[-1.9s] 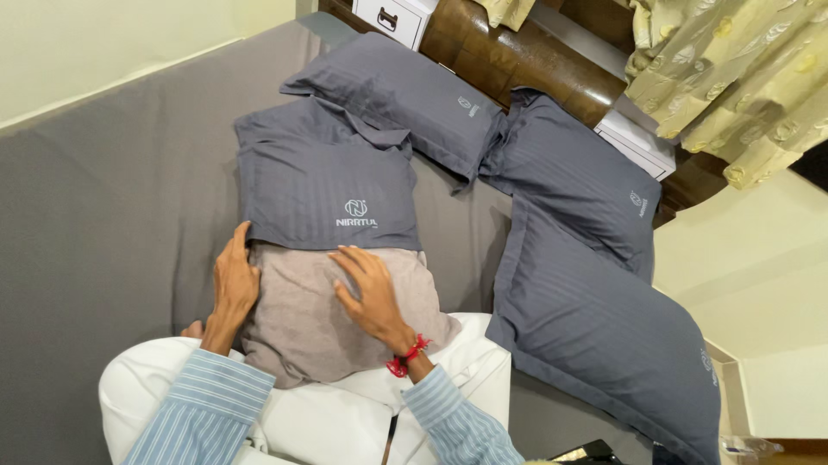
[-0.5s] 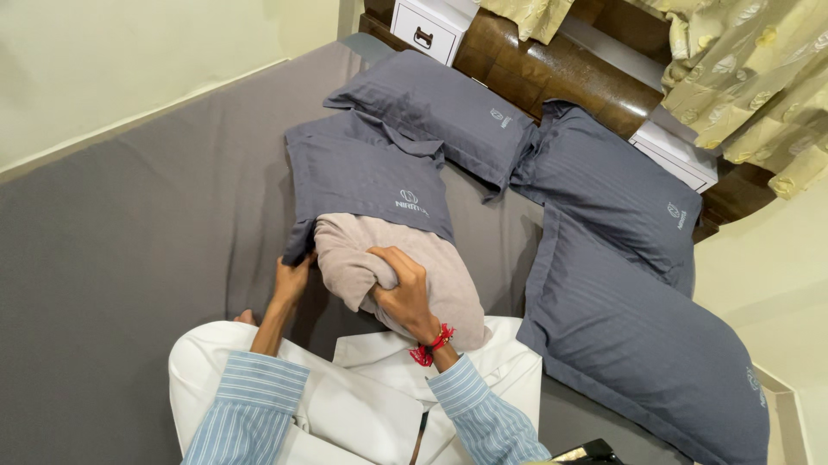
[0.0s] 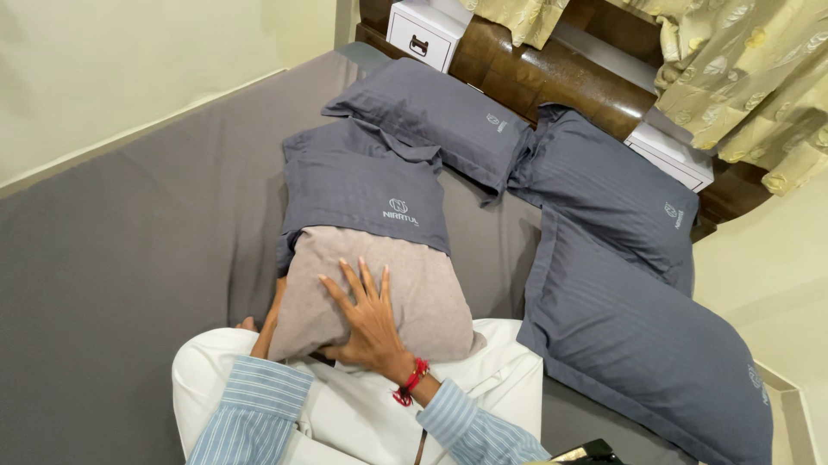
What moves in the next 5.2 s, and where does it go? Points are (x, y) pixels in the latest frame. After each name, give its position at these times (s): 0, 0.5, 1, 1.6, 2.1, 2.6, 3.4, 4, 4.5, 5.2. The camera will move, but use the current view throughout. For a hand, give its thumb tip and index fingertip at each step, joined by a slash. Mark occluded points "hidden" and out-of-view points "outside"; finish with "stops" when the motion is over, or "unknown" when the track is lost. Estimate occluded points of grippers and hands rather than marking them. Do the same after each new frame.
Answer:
grey striped pillowcase with logo: (362, 185) (370, 181) (362, 187) (365, 197) (362, 203) (361, 207) (371, 205) (371, 202) (366, 210) (387, 207)
beige pillow: (373, 292) (395, 274) (381, 294) (383, 305) (379, 317) (384, 320) (398, 322) (378, 320) (357, 335) (392, 323)
left hand: (308, 269)/(310, 264) (330, 261)/(329, 253) (348, 266)/(344, 255) (283, 284)/(267, 265) (275, 297)/(260, 270) (321, 283)/(320, 282) (343, 274)/(353, 264) (421, 249)/(429, 240) (438, 284)/(442, 281) (393, 279)/(408, 263)
right hand: (326, 351)/(326, 281) (376, 296)/(371, 254) (381, 316)/(354, 266) (355, 344)/(361, 283) (365, 369)/(348, 303) (320, 337)/(323, 294) (362, 324)/(361, 292) (441, 272)/(432, 278) (429, 288)/(429, 277) (449, 278)/(463, 256)

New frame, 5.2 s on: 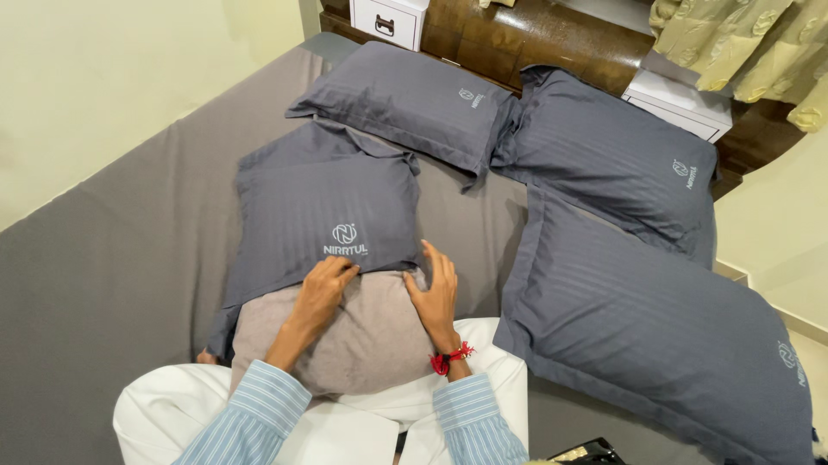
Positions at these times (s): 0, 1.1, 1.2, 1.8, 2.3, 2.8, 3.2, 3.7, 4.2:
grey striped pillowcase with logo: (325, 207) (316, 216) (316, 212) (312, 200) (310, 204) (307, 209) (306, 218) (306, 226) (306, 217)
beige pillow: (343, 333) (326, 344) (332, 338) (311, 319) (300, 334) (330, 328) (331, 343) stops
left hand: (340, 285)/(357, 265) (245, 299)/(235, 292) (241, 295)/(243, 292) (250, 302)/(257, 291) (263, 312)/(268, 300) (263, 336)/(256, 321) (224, 328)/(219, 304) (243, 342)/(250, 326) (300, 304)/(309, 279)
right hand: (406, 276)/(420, 249) (401, 300)/(384, 280) (339, 344)/(319, 307) (277, 340)/(262, 297) (262, 383)/(239, 311) (304, 347)/(259, 309) (273, 384)/(260, 331) (262, 371)/(258, 332) (293, 360)/(296, 318)

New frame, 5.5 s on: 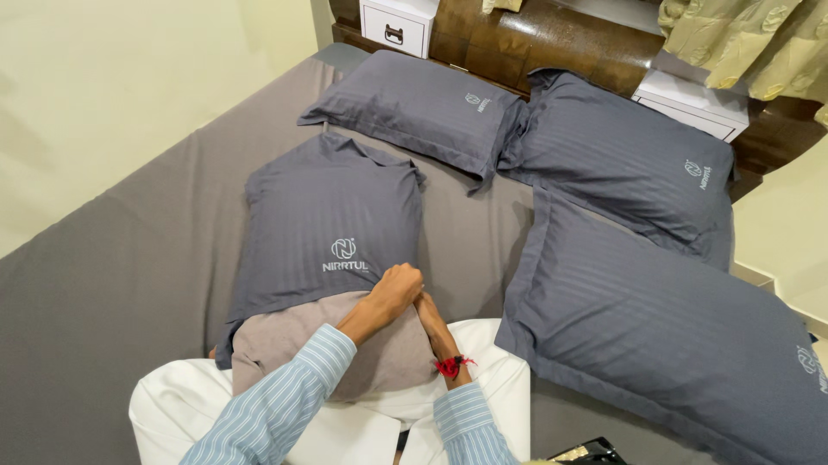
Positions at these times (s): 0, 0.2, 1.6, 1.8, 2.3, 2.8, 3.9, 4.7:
grey striped pillowcase with logo: (330, 227) (327, 226) (334, 223) (335, 228) (345, 284) stops
beige pillow: (336, 349) (334, 348) (342, 347) (342, 351) (357, 432) (365, 428) (354, 441) (353, 429)
left hand: (418, 287)/(412, 287) (413, 290)/(414, 290) (243, 319)/(239, 289) (241, 315)/(249, 283) (237, 416)/(254, 382) (346, 272)/(336, 259) (299, 275)/(295, 268) (288, 264)/(281, 255)
right hand: (411, 297)/(404, 301) (413, 300)/(410, 304) (430, 292)/(434, 290) (438, 291)/(432, 280) (477, 384)/(464, 371) (373, 266)/(374, 245) (393, 259)/(398, 257) (418, 257)/(416, 245)

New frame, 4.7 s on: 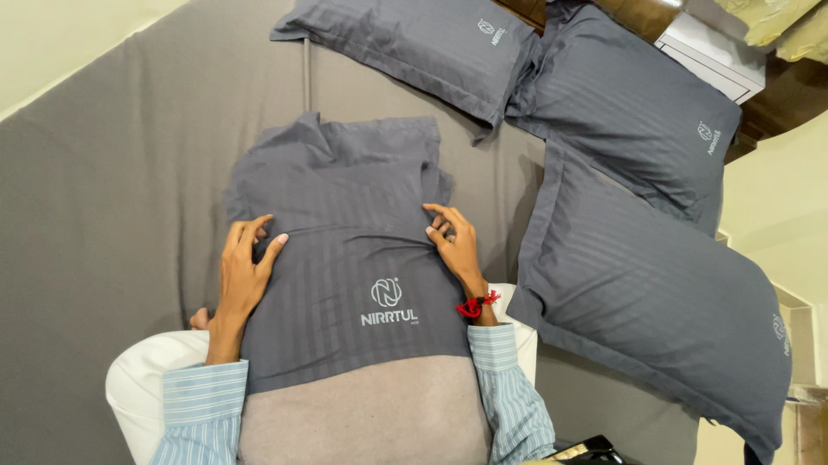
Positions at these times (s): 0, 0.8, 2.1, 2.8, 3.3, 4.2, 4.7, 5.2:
grey striped pillowcase with logo: (347, 252) (349, 254) (351, 270) (348, 268) (349, 262) (354, 267) (356, 265) (356, 272)
left hand: (281, 236)/(271, 224) (276, 231)/(274, 227) (253, 239)/(253, 224) (236, 233)/(242, 227) (256, 229)/(250, 223) (292, 235)/(285, 221) (285, 225)/(285, 225) (274, 226)/(279, 235)
right hand: (429, 227)/(426, 213) (434, 217)/(435, 217) (448, 226)/(442, 219) (459, 229)/(455, 218) (444, 236)/(442, 220) (428, 226)/(428, 206) (433, 213)/(436, 211) (445, 218)/(443, 217)

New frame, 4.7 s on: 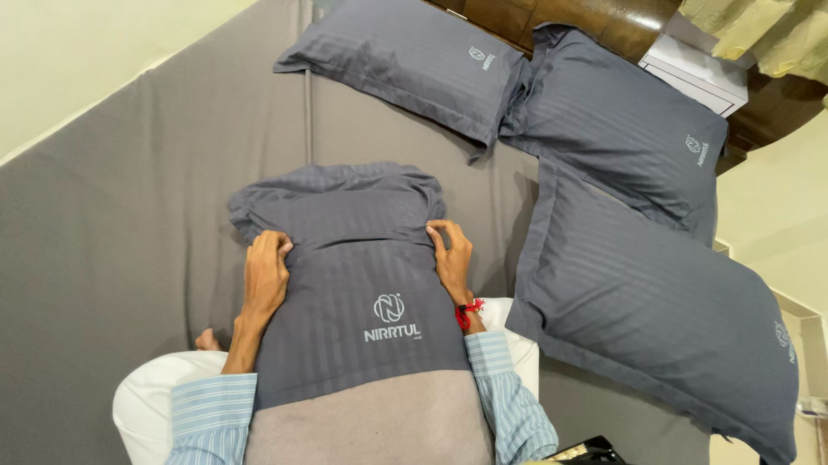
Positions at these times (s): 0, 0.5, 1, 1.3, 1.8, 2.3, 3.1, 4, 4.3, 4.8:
left hand: (287, 244)/(286, 244) (275, 246)/(280, 254) (309, 247)/(303, 235) (292, 241)/(289, 238) (293, 241)/(292, 245) (265, 270)/(265, 235) (262, 246)/(266, 241) (283, 248)/(279, 253) stops
right hand: (429, 228)/(432, 226) (441, 233)/(439, 232) (411, 232)/(416, 217) (419, 229)/(424, 230) (419, 232)/(423, 238) (435, 233)/(437, 215) (462, 227)/(459, 226) (440, 235)/(442, 238) (441, 238)/(445, 247) (437, 234)/(438, 230)

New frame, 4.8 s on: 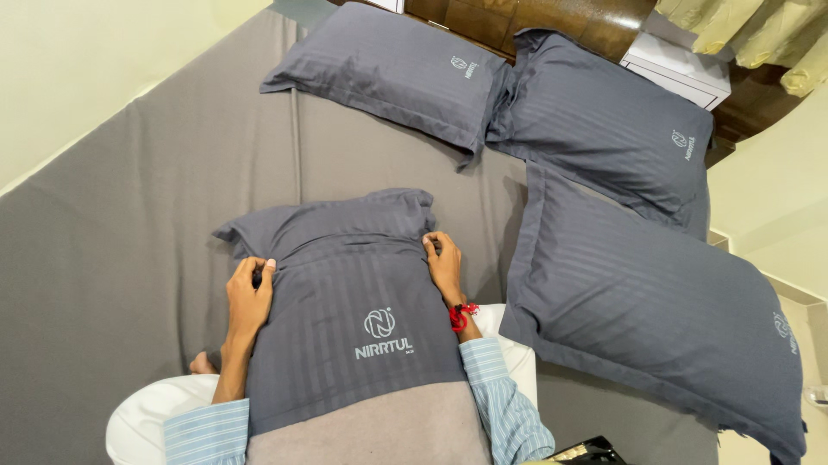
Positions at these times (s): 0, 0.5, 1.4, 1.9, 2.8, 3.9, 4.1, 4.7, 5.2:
left hand: (272, 261)/(266, 267) (272, 262)/(268, 260) (269, 258)/(262, 265) (288, 267)/(292, 258) (255, 277)/(249, 250) (271, 276)/(272, 257) (275, 274)/(273, 267) (280, 263)/(256, 267) (299, 263)/(268, 235)
right hand: (426, 240)/(427, 236) (428, 235)/(433, 232) (430, 243)/(434, 239) (410, 241)/(410, 240) (427, 245)/(428, 222) (431, 245)/(433, 242) (431, 250)/(433, 252) (424, 253)/(434, 241) (422, 258)/(441, 210)

